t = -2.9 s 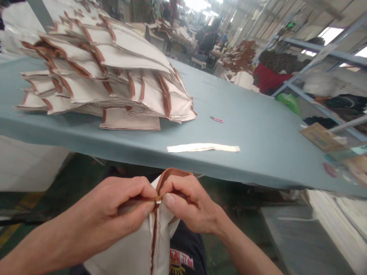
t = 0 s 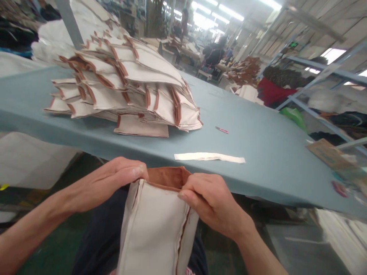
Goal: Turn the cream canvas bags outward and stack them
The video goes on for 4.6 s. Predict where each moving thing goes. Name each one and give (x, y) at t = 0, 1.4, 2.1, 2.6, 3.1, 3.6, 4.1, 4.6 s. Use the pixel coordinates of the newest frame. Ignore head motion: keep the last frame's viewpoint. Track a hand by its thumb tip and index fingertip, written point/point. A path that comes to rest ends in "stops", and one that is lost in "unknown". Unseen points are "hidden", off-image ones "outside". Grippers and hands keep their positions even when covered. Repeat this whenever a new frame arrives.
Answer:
cream canvas bag with brown lining: (157, 225) (162, 219) (158, 222) (147, 227) (145, 235) (145, 236) (145, 231) (149, 230)
right hand: (178, 188)/(189, 206) (182, 180)/(190, 193) (166, 194)/(178, 195) (141, 206)/(164, 203) (148, 205)/(169, 204) (153, 206)/(169, 205) (155, 201)/(170, 201) (145, 218)/(169, 207)

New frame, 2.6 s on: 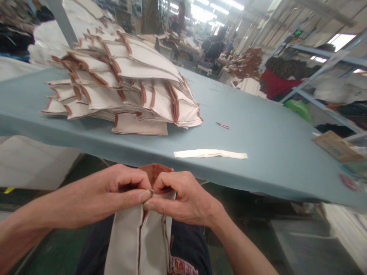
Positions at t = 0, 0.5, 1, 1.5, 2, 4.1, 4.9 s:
cream canvas bag with brown lining: (142, 228) (140, 235) (141, 237) (142, 231) (144, 230) (145, 232) (144, 228)
left hand: (151, 196)/(130, 208) (141, 196)/(133, 208) (146, 192)/(145, 208) unknown
right hand: (136, 206)/(161, 202) (144, 204)/(165, 203) (150, 205)/(166, 204) (153, 200)/(167, 200) (140, 218)/(165, 206) (151, 200)/(163, 211) (150, 209)/(171, 209)

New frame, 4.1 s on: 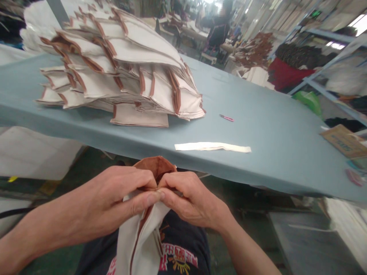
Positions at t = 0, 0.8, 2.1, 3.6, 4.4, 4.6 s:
left hand: (157, 192)/(140, 208) (157, 200)/(139, 212) (166, 200)/(142, 206) (168, 206)/(137, 212) (174, 206)/(142, 208) (175, 206)/(144, 206)
right hand: (149, 194)/(162, 204) (147, 203)/(170, 203) (157, 199)/(173, 199) (150, 209)/(171, 205) (153, 207)/(174, 203) (154, 205)/(174, 203)

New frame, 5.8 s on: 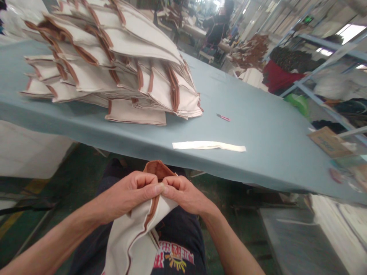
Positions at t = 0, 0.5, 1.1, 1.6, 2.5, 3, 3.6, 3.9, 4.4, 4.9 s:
left hand: (174, 190)/(143, 197) (170, 186)/(145, 195) (175, 187)/(148, 196) (171, 182)/(146, 195) (167, 179)/(153, 194) (166, 179)/(157, 193) (166, 179)/(157, 193) (166, 180)/(157, 194) (166, 185)/(151, 202) (162, 189)/(149, 210)
right hand: (154, 192)/(170, 197) (156, 188)/(168, 196) (158, 189)/(171, 196) (157, 188)/(167, 197) (157, 187)/(169, 196) (159, 185)/(169, 195) (159, 186)/(169, 196) (158, 186)/(169, 197) (155, 195)/(171, 203) (152, 203)/(171, 210)

